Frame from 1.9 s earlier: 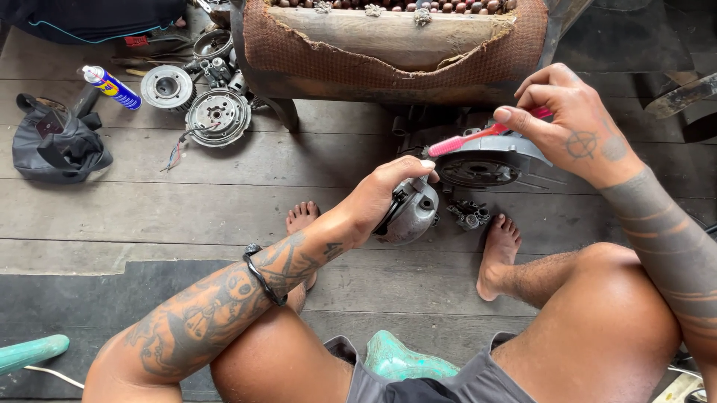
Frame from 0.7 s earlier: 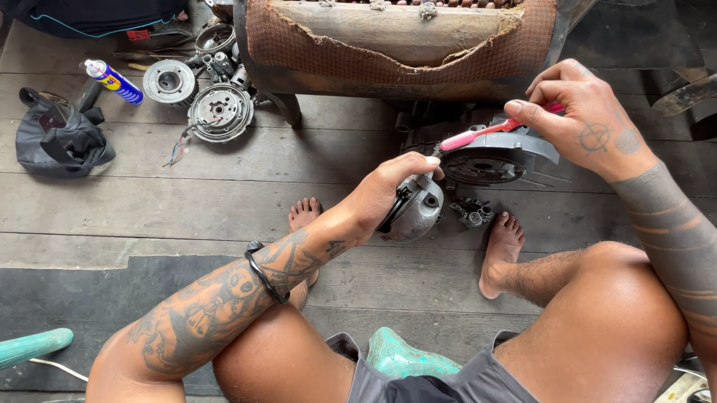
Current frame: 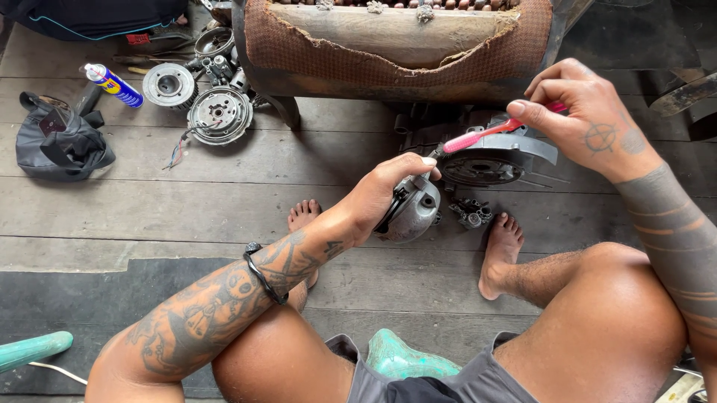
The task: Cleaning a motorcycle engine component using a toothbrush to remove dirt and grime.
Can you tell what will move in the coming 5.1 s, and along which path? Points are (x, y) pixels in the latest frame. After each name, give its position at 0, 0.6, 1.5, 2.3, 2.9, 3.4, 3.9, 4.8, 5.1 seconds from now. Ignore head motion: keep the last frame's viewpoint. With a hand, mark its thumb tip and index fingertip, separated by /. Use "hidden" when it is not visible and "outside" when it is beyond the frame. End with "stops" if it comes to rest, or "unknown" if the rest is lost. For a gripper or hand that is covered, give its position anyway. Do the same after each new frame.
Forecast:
pink and red toothbrush: (503, 127) (497, 128) (499, 126) (488, 159) (466, 122) (393, 125) (321, 95) (509, 74) (524, 81)
domed silver engine component: (412, 210) (412, 209) (415, 208) (404, 177) (402, 166) (342, 139) (294, 159) (451, 109) (475, 106)
left hand: (422, 162)/(437, 181) (421, 162)/(437, 180) (418, 155)/(437, 179) (396, 118)/(421, 147) (398, 125)/(407, 145) (325, 99)/(344, 88) (263, 133)/(290, 114) (431, 67)/(447, 78) (458, 64)/(473, 78)
right hand: (518, 111)/(529, 121) (512, 112)/(529, 123) (515, 111)/(534, 118) (502, 133)/(521, 143) (483, 110)/(500, 130) (401, 103)/(430, 104) (333, 69)/(372, 78) (524, 60)/(550, 81) (537, 66)/(549, 89)

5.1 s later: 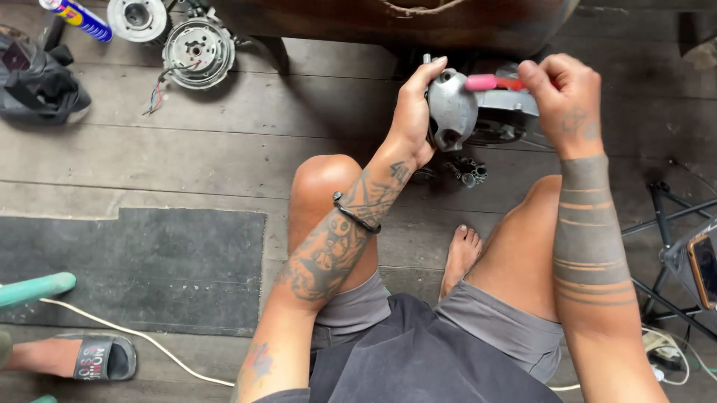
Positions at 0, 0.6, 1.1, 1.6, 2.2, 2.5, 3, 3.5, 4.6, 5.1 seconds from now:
pink and red toothbrush: (510, 83) (479, 115) (481, 119) (477, 122) (463, 123) (455, 127) (458, 122) (468, 115) stops
domed silver engine component: (450, 109) (441, 120) (436, 127) (431, 138) (423, 134) (415, 133) (413, 128) (416, 131) stops
left hand: (433, 61)/(452, 76) (434, 76)/(441, 88) (431, 84)/(440, 94) (425, 98)/(437, 101) (412, 90)/(429, 99) (406, 93)/(418, 100) (404, 91)/(413, 97) (405, 94)/(411, 100) stops
right hand: (525, 68)/(536, 94) (484, 94)/(500, 119) (488, 100)/(502, 119) (487, 104)/(505, 124) (471, 106)/(484, 124) (458, 108)/(476, 125) (464, 105)/(481, 125) (477, 101)/(491, 121) (469, 98)/(478, 114) (477, 98)/(485, 114)

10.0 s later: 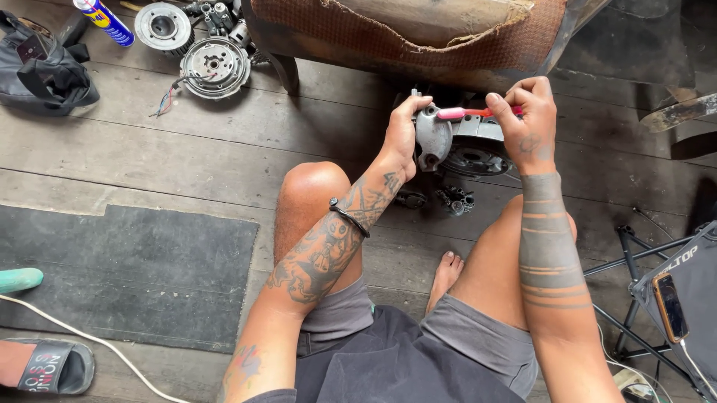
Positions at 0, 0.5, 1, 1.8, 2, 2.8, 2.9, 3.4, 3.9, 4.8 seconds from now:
pink and red toothbrush: (479, 112) (473, 114) (468, 123) (470, 125) (476, 118) (481, 110) (471, 124) (476, 119) stops
right hand: (489, 97)/(497, 116) (482, 98)/(491, 116) (472, 105)/(482, 118) (474, 109)/(485, 120) (482, 102)/(491, 115) (491, 93)/(499, 111) (477, 106)/(484, 118) (479, 102)/(489, 115) (485, 103)/(498, 113) (479, 100)/(489, 115)

